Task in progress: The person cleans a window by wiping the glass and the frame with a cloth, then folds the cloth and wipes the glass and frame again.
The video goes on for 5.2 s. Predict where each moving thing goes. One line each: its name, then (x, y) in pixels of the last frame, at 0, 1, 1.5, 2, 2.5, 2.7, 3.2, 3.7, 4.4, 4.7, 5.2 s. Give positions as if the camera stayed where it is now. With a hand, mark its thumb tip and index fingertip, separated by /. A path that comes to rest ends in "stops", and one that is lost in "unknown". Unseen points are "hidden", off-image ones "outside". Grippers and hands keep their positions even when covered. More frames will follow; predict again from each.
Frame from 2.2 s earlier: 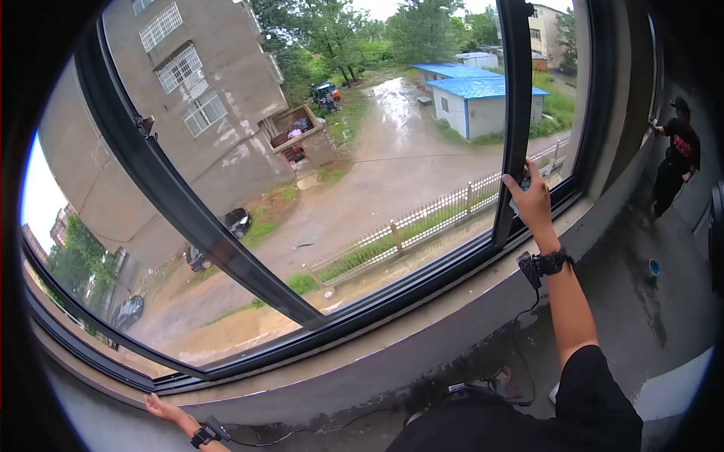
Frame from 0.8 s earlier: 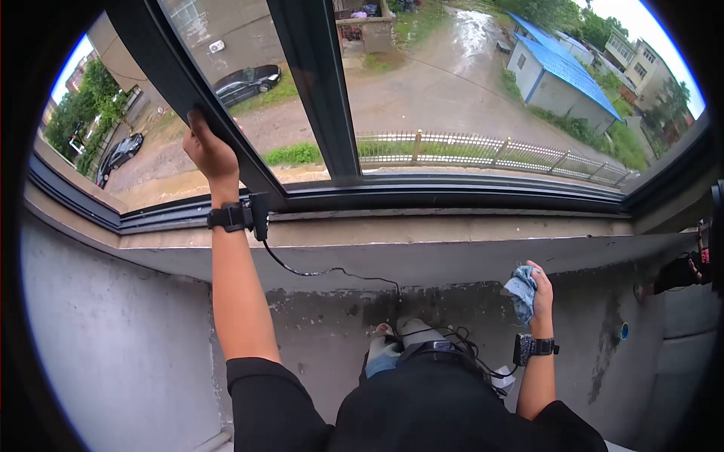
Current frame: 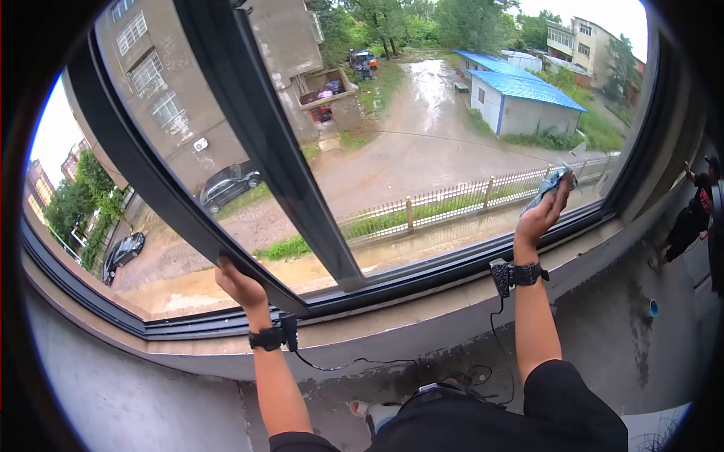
light blue patterned cloth: (550, 185) (398, 223) (583, 187) (486, 143) (253, 249) (383, 185) (610, 158) (326, 119) (399, 63) (613, 97) (568, 28)
black-framed sliding window sash with latch handle: (379, 102) (299, 100) (346, 92) (300, 90) (298, 73) (305, 70) (333, 45) (302, 69) (323, 58) (338, 41) (337, 44)
left hand: (216, 257)/(240, 257) (194, 270)/(220, 261) (171, 279)/(193, 272) (188, 272)/(216, 263) (196, 268)/(220, 256) (185, 273)/(210, 264) (171, 275)/(193, 278) (190, 268)/(220, 264) (190, 266)/(218, 261) (185, 269)/(210, 270) (188, 269)/(216, 267)
right hand: (552, 192)/(565, 173) (380, 241)/(394, 212) (580, 194)/(592, 180) (476, 158)/(499, 121) (267, 273)/(240, 256) (378, 217)/(365, 184) (614, 160)/(623, 146) (312, 165)/(311, 111) (390, 117)/(379, 64) (603, 110)/(614, 89) (566, 34)/(566, 15)

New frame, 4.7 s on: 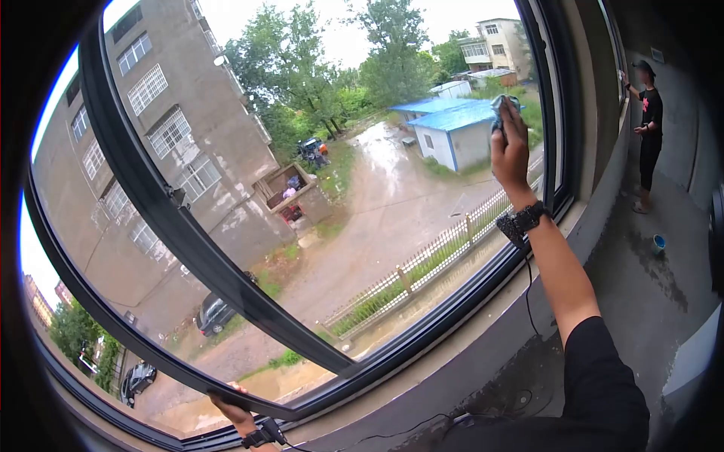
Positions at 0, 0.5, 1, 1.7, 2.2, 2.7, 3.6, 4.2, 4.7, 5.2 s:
light blue patterned cloth: (503, 111) (419, 89) (183, 337) (455, 14) outside (47, 209) (161, 85) (312, 28) hidden hidden
black-framed sliding window sash with latch handle: (266, 169) (258, 180) (192, 205) (273, 137) (212, 163) hidden hidden (212, 262) (172, 313) (188, 297)
left hand: (205, 390)/(226, 387) (207, 389)/(231, 384) (214, 388)/(237, 380) (202, 397)/(223, 393) (194, 385)/(201, 367) unknown
right hand: (499, 130)/(501, 103) (418, 98)/(415, 75) (203, 364)/(182, 359) (452, 25)/(453, 2) outside (58, 246)/(43, 229) unknown

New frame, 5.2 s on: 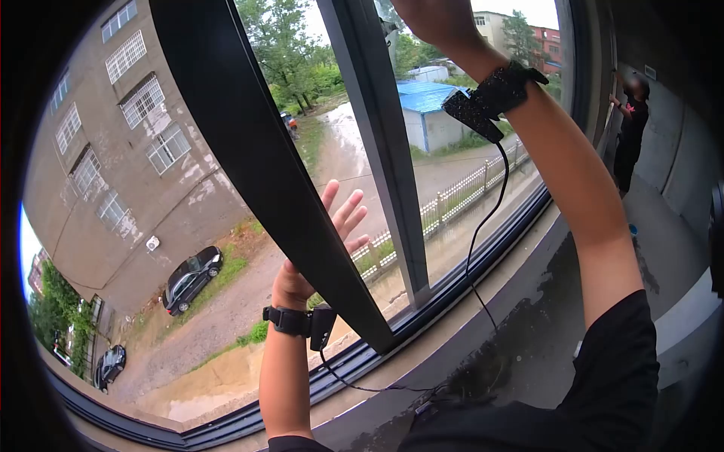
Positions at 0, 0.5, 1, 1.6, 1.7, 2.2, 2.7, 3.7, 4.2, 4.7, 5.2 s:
light blue patterned cloth: hidden hidden outside outside outside (364, 129) (241, 365) (306, 230) (325, 254) (237, 370) (385, 373)
black-framed sliding window sash with latch handle: (436, 113) (431, 98) (434, 81) (449, 80) (447, 83) (381, 126) (373, 130) (362, 101) (367, 107) (402, 126) (402, 126)
left hand: (287, 264)/(332, 183) (314, 245)/(346, 168) (363, 213)/(400, 190) (377, 223)/(355, 180) (410, 231)/(341, 182) (392, 236)/(328, 202) (232, 387)/(231, 307) (260, 189)/(288, 211) (254, 237)/(267, 219) (229, 374)/(221, 346) (288, 374)/(266, 358)
right hand: outside outside outside (479, 1)/outside (475, 1)/outside outside (251, 363)/(226, 334) (342, 353)/(357, 305) (350, 350)/(359, 306) (305, 372)/(284, 355) (438, 379)/(417, 363)

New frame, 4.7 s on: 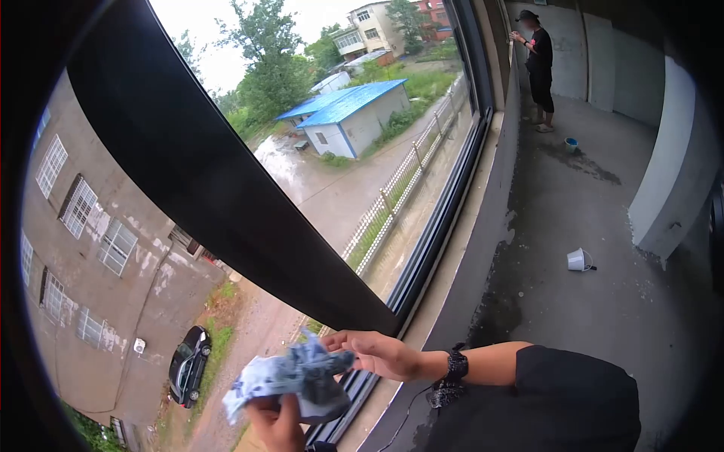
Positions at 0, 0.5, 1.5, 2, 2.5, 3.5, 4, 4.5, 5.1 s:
light blue patterned cloth: (288, 380) (421, 318) hidden hidden (468, 74) (455, 113) (456, 106) (457, 99) (443, 87)
black-framed sliding window sash with latch handle: (345, 113) (345, 113) (345, 113) (345, 113) (337, 52) (323, 27) (333, 29) (343, 32) outside
black-framed sliding window sash with small catch: (345, 113) (345, 113) (345, 113) (345, 113) (337, 52) (323, 27) (333, 29) (343, 32) outside
left hand: (283, 389)/(262, 366) (342, 346)/(316, 341) unknown
right hand: (354, 345)/(325, 344) (466, 300)/(442, 299) unknown

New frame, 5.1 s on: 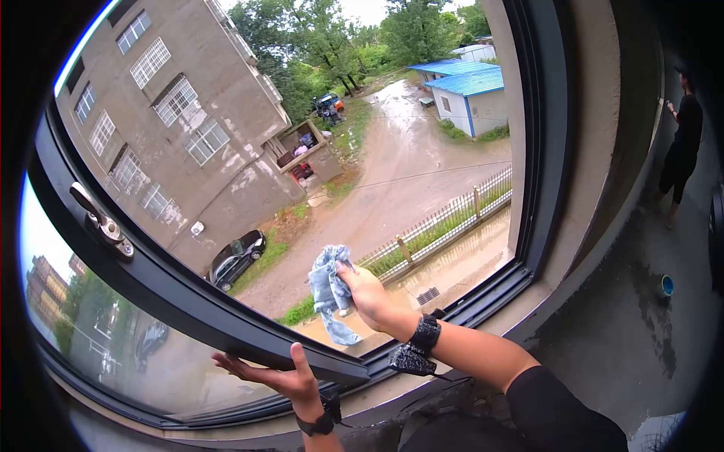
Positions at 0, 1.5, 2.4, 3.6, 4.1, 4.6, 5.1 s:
light blue patterned cloth: (330, 292) (246, 354) (309, 302) (528, 301) (519, 298) (551, 309) (527, 360)
black-framed sliding window sash with latch handle: (96, 316) (145, 306) (167, 308) (128, 323) (106, 315) (108, 307) (142, 324)
black-framed sliding window sash with small catch: (96, 316) (145, 306) (167, 308) (128, 323) (106, 315) (108, 307) (142, 324)
left hand: (288, 347)/(224, 354) (304, 343)/(260, 343) (294, 378)/(259, 356) (297, 370)/(278, 354) (323, 345)/(259, 342) (322, 347)/(271, 341) (439, 394)/(429, 363)
right hand: (334, 265)/(321, 272) (253, 307)/(242, 305) (310, 301)/(296, 283) (581, 297)/(558, 275) (567, 302)/(554, 308) (623, 294)/(613, 293) (586, 352)/(576, 351)

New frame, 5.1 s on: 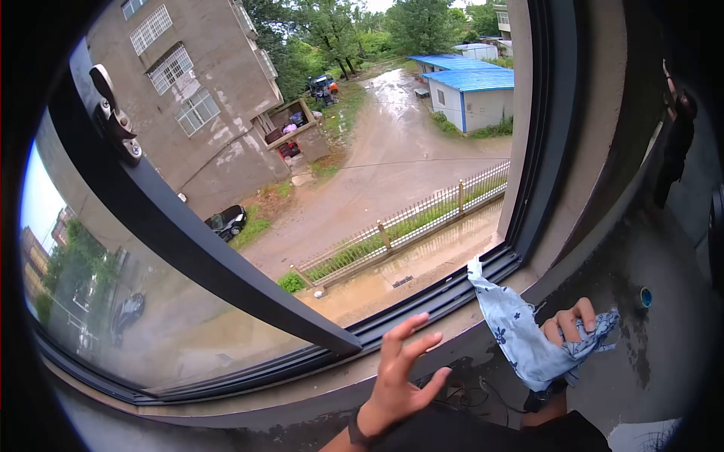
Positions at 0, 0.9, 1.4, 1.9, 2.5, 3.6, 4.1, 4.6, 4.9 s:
light blue patterned cloth: (534, 339) (349, 374) (300, 326) (130, 339) (127, 308) hidden hidden outside hidden
black-framed sliding window sash with latch handle: (107, 282) (107, 282) (107, 282) (95, 283) (91, 258) (126, 199) (106, 208) (88, 196) (95, 224)
black-framed sliding window sash with small catch: (107, 282) (107, 282) (107, 282) (95, 283) (91, 258) (126, 199) (106, 208) (88, 196) (95, 224)
left hand: (439, 375)/(431, 337) (180, 417)/(181, 411) (115, 400)/(115, 397) (107, 368)/(109, 359) (112, 362)/(118, 352) (130, 353)/(132, 342) (124, 356)/(128, 345) (113, 357)/(121, 349) (117, 357)/(125, 345)
right hand: (596, 332)/(586, 330) (357, 396)/(364, 357) (310, 345)/(301, 332) (128, 332)/(110, 316) (131, 300)/(107, 287) unknown

